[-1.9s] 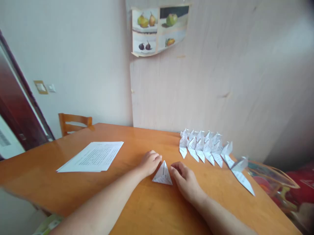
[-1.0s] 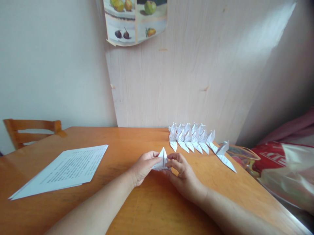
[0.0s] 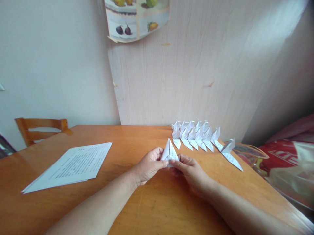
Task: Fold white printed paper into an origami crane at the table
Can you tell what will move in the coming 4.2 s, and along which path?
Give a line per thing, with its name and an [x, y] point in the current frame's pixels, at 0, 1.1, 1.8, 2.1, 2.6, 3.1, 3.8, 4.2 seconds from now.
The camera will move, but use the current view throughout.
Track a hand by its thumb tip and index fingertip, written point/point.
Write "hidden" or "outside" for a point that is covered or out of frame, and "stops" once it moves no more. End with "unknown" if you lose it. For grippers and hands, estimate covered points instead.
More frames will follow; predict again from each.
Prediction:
partly folded white origami paper: [170, 153] [170, 158] [167, 168] [165, 172] [162, 166] [167, 155] [171, 152] [174, 157]
left hand: [171, 163]/[170, 156] [173, 160]/[171, 165] [170, 157]/[168, 161] [169, 155]/[165, 161] [164, 150]/[160, 156] [163, 148]/[167, 156] [166, 154]/[165, 152] [170, 158]/[168, 155]
right hand: [172, 160]/[172, 166] [173, 161]/[173, 168] [170, 167]/[174, 174] [169, 170]/[173, 178] [172, 162]/[173, 174] [174, 159]/[175, 165] [175, 159]/[175, 164] [173, 163]/[171, 167]

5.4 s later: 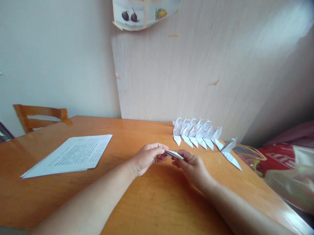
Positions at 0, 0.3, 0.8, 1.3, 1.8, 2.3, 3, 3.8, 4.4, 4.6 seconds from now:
partly folded white origami paper: [173, 155] [168, 163] [167, 167] [168, 170] [166, 172] [165, 170] [169, 171] [166, 175] stops
left hand: [166, 149]/[168, 151] [164, 157]/[165, 151] [163, 161]/[164, 156] [159, 165]/[165, 158] [159, 169]/[167, 162] [165, 161]/[167, 157] [165, 160]/[167, 159] [159, 166]/[164, 163] [159, 165]/[164, 166] [164, 158]/[161, 165]
right hand: [174, 157]/[171, 155] [176, 160]/[168, 158] [175, 161]/[172, 153] [175, 164]/[170, 157] [176, 169]/[166, 160] [175, 160]/[173, 158] [174, 162]/[172, 160] [174, 169]/[169, 164] [175, 170]/[169, 166] [175, 169]/[168, 167]

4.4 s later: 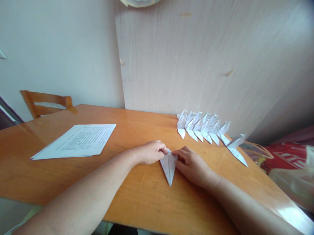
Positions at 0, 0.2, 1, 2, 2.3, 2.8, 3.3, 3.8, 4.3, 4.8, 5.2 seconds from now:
left hand: [162, 156]/[167, 157] [168, 150]/[165, 156] [161, 165]/[166, 159] [171, 171]/[165, 160] [165, 168]/[165, 160] [159, 166]/[165, 162] [157, 162]/[161, 164] [159, 164]/[159, 164] [166, 168]/[163, 157] [161, 155]/[161, 156] [163, 155]/[164, 154]
right hand: [178, 161]/[172, 157] [179, 161]/[172, 158] [178, 161]/[171, 147] [176, 155]/[174, 149] [181, 162]/[174, 160] [185, 170]/[174, 168] [183, 172]/[175, 174] [182, 170]/[176, 175] [183, 161]/[181, 166] [180, 160]/[179, 157] [180, 158]/[178, 157]

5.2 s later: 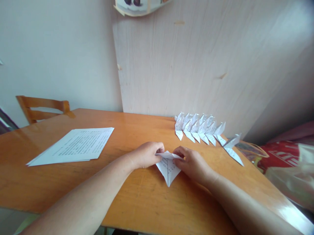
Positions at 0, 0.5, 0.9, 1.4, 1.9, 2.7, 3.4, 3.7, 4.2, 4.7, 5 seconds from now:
left hand: [161, 157]/[162, 156] [158, 155]/[164, 151] [163, 157]/[166, 151] [158, 154]/[159, 156] [160, 159]/[164, 159] [168, 145]/[168, 148] [166, 140]/[165, 144] [165, 139]/[165, 143] [166, 140]/[166, 147] [159, 158]/[161, 157] [161, 159]/[162, 159]

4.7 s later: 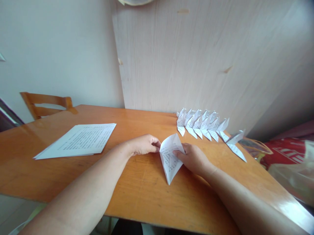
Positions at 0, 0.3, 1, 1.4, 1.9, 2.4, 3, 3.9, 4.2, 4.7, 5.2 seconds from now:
left hand: [161, 153]/[163, 152] [163, 154]/[164, 154] [161, 156]/[163, 155] [163, 155]/[162, 155] [164, 155]/[162, 154] [164, 155]/[163, 151] [163, 153]/[165, 147] [171, 160]/[170, 151] [171, 160]/[170, 153] [172, 160]/[170, 154] [168, 155]/[168, 154]
right hand: [176, 152]/[177, 156] [176, 152]/[178, 156] [189, 151]/[187, 154] [187, 160]/[185, 162] [182, 158]/[185, 161] [180, 158]/[183, 159] [180, 158]/[182, 160] [178, 148]/[184, 155] [181, 150]/[187, 154] [180, 152]/[173, 145] [180, 156]/[179, 154]

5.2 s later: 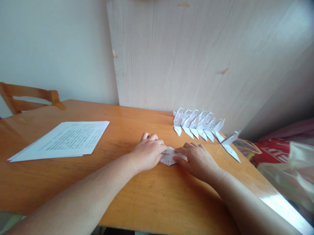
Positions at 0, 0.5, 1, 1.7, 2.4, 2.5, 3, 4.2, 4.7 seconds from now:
partly folded white origami paper: [168, 156] [167, 160] [170, 163] [167, 161] [167, 159] [168, 159] [168, 160] [168, 156] [168, 154]
left hand: [164, 156]/[165, 155] [164, 152]/[162, 158] [168, 159]/[165, 157] [165, 155]/[172, 153] [162, 157]/[166, 161] [164, 158]/[166, 160] [167, 166]/[166, 159] [165, 171]/[169, 158] [174, 157]/[165, 162]
right hand: [177, 157]/[176, 155] [173, 163]/[175, 167] [179, 160]/[173, 165] [176, 155]/[170, 156] [176, 161]/[169, 163] [179, 162]/[170, 162] [181, 164]/[175, 165] [185, 171]/[181, 171] [177, 158]/[178, 151]

